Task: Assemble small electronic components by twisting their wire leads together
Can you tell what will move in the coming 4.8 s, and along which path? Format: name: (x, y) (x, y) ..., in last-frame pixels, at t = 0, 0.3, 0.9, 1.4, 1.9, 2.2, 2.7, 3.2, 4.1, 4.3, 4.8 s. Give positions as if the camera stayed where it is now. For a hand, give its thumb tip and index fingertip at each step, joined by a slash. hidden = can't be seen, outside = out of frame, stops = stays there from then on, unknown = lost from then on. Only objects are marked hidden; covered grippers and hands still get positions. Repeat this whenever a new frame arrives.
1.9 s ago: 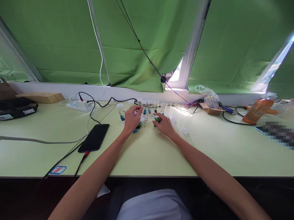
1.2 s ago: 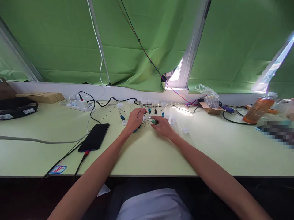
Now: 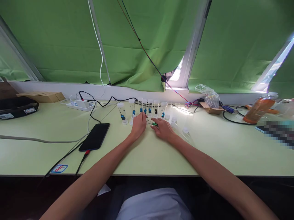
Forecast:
green component with metal stem: (155, 124) (154, 124) (153, 125) (153, 123) hidden hidden hidden hidden hidden (130, 116) (130, 116)
clear tube with white cap: (150, 122) (150, 122) (150, 122) (149, 121) (149, 113) (135, 107) (131, 107) (130, 108) stops
left hand: (144, 113)/(147, 119) (142, 113)/(146, 119) (147, 116)/(148, 119) (142, 109)/(146, 113) (153, 115)/(147, 106) (141, 108)/(134, 99) (135, 108)/(131, 100) (135, 110)/(132, 102) (137, 109)/(138, 108) (146, 122)/(148, 122) (148, 124)/(149, 124)
right hand: (152, 126)/(151, 120) (152, 126)/(150, 119) (152, 127)/(150, 121) (150, 125)/(150, 119) (150, 123)/(149, 120) (150, 121)/(151, 116) (149, 121)/(150, 119) (149, 122)/(149, 120) (149, 123)/(149, 123) (149, 123)/(149, 124) (152, 124)/(151, 125)

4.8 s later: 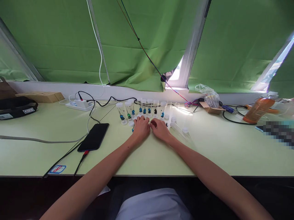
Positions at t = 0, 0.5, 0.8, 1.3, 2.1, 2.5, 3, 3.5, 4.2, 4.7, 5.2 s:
small black component: hidden hidden hidden (156, 123) (156, 123) (157, 124) (157, 124) (154, 124) (148, 124) stops
left hand: (147, 124)/(149, 124) (146, 124)/(146, 123) (145, 124)/(146, 123) (145, 124)/(144, 125) (146, 125)/(146, 128) (147, 120)/(148, 122) (140, 120)/(136, 123) (141, 127)/(137, 126) (151, 120)/(146, 123) (153, 120)/(151, 124) (151, 119)/(150, 125)
right hand: (151, 124)/(150, 125) (151, 125)/(150, 125) (151, 126)/(150, 125) (155, 124)/(151, 121) (158, 126)/(153, 121) (159, 126)/(155, 120) (160, 123)/(157, 119) (158, 123)/(156, 120) (149, 125)/(149, 122) (151, 123)/(150, 120) (151, 123)/(150, 120)

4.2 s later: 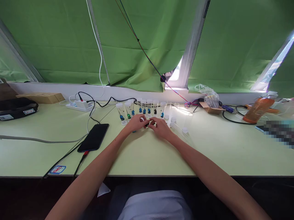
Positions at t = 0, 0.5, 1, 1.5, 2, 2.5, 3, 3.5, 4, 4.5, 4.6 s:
small black component: (147, 125) (149, 126) (149, 125) (146, 121) (147, 121) (151, 122) stops
left hand: (151, 121)/(146, 123) (153, 120)/(150, 124) (151, 120)/(149, 125) (147, 117)/(147, 120) (147, 117)/(147, 120) (151, 119)/(151, 123) (147, 126)/(151, 123) (148, 126)/(151, 126) (148, 128)/(151, 128) (146, 127)/(151, 125) (146, 127)/(151, 125)

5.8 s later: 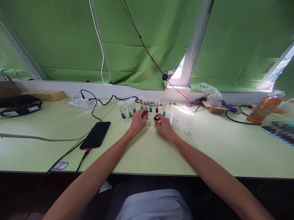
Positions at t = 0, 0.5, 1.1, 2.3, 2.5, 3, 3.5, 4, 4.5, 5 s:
small black component: (156, 119) (156, 118) (155, 119) (148, 124) (148, 124) (148, 123) (149, 121) (152, 119) stops
left hand: (148, 114)/(150, 114) (147, 112)/(146, 111) (145, 110)/(142, 111) (149, 112)/(147, 113) (149, 112)/(147, 113) (148, 112)/(147, 112) (148, 112)/(146, 112) (147, 111)/(145, 111) (146, 107)/(147, 112) (152, 112)/(150, 115)
right hand: (156, 121)/(154, 117) (156, 121)/(154, 117) (155, 121)/(154, 118) (149, 126)/(149, 123) (149, 126)/(149, 123) (149, 126)/(149, 122) (149, 124)/(149, 121) (152, 120)/(153, 119) stops

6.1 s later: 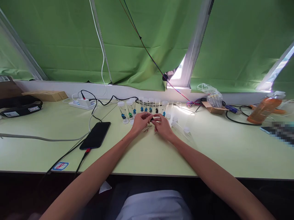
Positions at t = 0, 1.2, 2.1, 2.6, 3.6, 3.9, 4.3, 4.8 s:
small black component: (152, 119) (140, 117) (144, 114) (145, 115) (146, 116) (146, 116) (146, 116) (146, 118)
left hand: (155, 116)/(153, 118) (140, 107)/(141, 109) (144, 109)/(143, 112) (145, 109)/(144, 112) (146, 110)/(145, 113) stops
right hand: (152, 121)/(153, 117) (147, 126)/(146, 123) (140, 135)/(138, 128) (142, 133)/(139, 129) (144, 133)/(140, 127) (144, 133)/(140, 129) (146, 131)/(141, 129) (151, 124)/(147, 121)

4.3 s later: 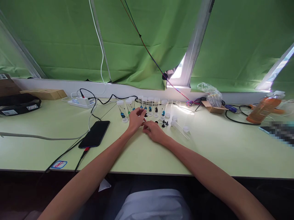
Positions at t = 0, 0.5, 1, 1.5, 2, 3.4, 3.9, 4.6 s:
small black component: (146, 116) (145, 117) (146, 117) (147, 119) (147, 122) (153, 120) (155, 120) (156, 122)
left hand: (146, 111)/(146, 113) (146, 111)/(145, 113) (147, 112)/(146, 115) (149, 114)/(147, 117) (149, 114)/(148, 117) (155, 115)/(153, 118) (157, 118)/(155, 118) (158, 119)/(155, 119)
right hand: (145, 130)/(140, 128) (150, 123)/(146, 120) (151, 123)/(148, 119) (151, 122)/(149, 117) (152, 120)/(150, 115) (155, 116)/(154, 113) (157, 114)/(155, 113) (157, 115)/(157, 112)

